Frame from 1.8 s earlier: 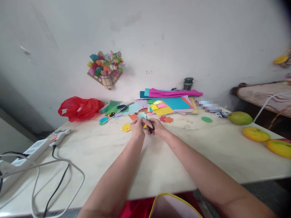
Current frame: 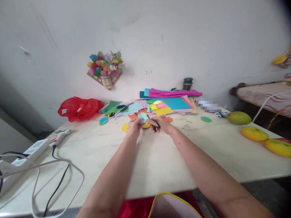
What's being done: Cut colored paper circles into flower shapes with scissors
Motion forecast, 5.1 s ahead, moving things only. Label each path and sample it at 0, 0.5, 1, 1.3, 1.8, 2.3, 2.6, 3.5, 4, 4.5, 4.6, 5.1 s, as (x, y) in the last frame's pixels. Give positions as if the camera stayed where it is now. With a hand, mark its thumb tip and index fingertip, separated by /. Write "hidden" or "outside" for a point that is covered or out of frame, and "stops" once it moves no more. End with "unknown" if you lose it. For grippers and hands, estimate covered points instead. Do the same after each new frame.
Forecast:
black-handled scissors: (153, 123) (153, 123) (153, 123) (153, 124) (154, 124) (155, 125) (155, 125) (157, 118) (154, 120) (154, 117) (153, 117) (157, 121)
light blue paper flower: (143, 117) (143, 118) (142, 118) (141, 119) (141, 120) (141, 121) (142, 122) (145, 124) (149, 128) (146, 121) (146, 121) (139, 117)
left hand: (143, 118)/(140, 120) (143, 119)/(140, 119) (142, 119)/(139, 119) (141, 120)/(139, 119) (140, 121)/(139, 119) (140, 122)/(139, 120) (141, 123)/(140, 121) (144, 125)/(142, 124) (149, 128)/(148, 127) (146, 123)/(143, 123) (145, 122)/(142, 123) (138, 118)/(136, 117)
right hand: (147, 122)/(151, 125) (147, 122)/(151, 125) (147, 123)/(152, 125) (146, 124)/(152, 126) (147, 126)/(153, 127) (149, 127)/(153, 128) (151, 128)/(155, 129) (152, 123)/(154, 119) (151, 125)/(150, 120) (151, 122)/(151, 117) (149, 121)/(151, 117) (152, 123)/(157, 126)

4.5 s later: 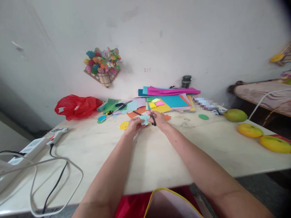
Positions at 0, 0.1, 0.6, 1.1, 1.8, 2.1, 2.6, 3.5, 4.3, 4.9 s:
black-handled scissors: (152, 115) (152, 115) (155, 119) (153, 122) (149, 122) (149, 122) (149, 122) (149, 121) (157, 122) (157, 126)
light blue paper flower: (145, 119) (144, 119) (137, 115) (138, 115) (137, 114) (138, 114) (138, 114) (138, 114) (140, 114) (143, 115)
left hand: (144, 121)/(141, 121) (143, 120)/(140, 121) (136, 116)/(134, 115) (137, 117)/(136, 115) (137, 116)/(135, 115) (137, 116)/(135, 116) (137, 116)/(135, 116) (137, 116)/(135, 115) (139, 116)/(138, 115) (143, 116)/(139, 119)
right hand: (149, 120)/(149, 115) (148, 119)/(149, 115) (150, 121)/(155, 123) (148, 125)/(152, 127) (143, 124)/(148, 126) (143, 123)/(148, 125) (143, 123)/(148, 125) (142, 123)/(148, 125) (155, 127)/(160, 124) (148, 118)/(148, 119)

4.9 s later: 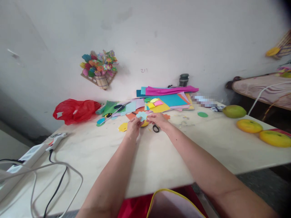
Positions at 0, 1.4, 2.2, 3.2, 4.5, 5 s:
left hand: (141, 117)/(138, 120) (141, 119)/(141, 118) (140, 120)/(140, 119) (144, 119)/(140, 120) (145, 119)/(145, 120) (145, 119)/(145, 120)
right hand: (147, 119)/(146, 119) (147, 119)/(147, 121) (147, 119)/(147, 120) (152, 112)/(152, 114) (150, 115)/(149, 116) (149, 116)/(148, 116)

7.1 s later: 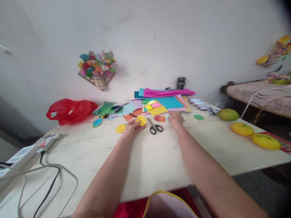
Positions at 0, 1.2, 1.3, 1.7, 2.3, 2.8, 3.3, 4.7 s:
black-handled scissors: (153, 126) (151, 118) (150, 118) (148, 118) (146, 116) (151, 120) (149, 124) (148, 124)
yellow paper flower: (141, 121) (138, 119) (139, 120) (142, 124) (140, 120) (135, 118) stops
right hand: (170, 117)/(169, 114) (147, 121)/(147, 117) (145, 120)/(147, 118) (145, 122)/(147, 116) (143, 121)/(146, 115) (145, 119)/(149, 123) (146, 124)/(150, 127) (145, 125)/(149, 127)

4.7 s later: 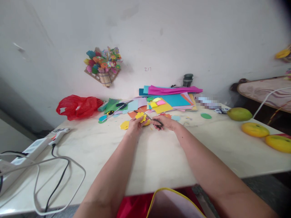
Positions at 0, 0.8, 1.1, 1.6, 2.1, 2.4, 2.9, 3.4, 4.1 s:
right hand: (150, 122)/(154, 125) (150, 123)/(154, 124) (150, 123)/(154, 124) (150, 123)/(154, 124) (149, 124)/(154, 124) (149, 124)/(153, 124) (150, 125)/(154, 125) (149, 124)/(154, 124) (150, 120)/(151, 115)

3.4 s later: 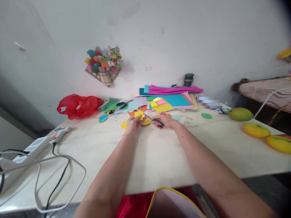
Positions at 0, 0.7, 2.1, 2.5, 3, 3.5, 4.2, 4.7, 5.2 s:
right hand: (150, 124)/(154, 124) (150, 120)/(151, 115) (148, 121)/(151, 123) stops

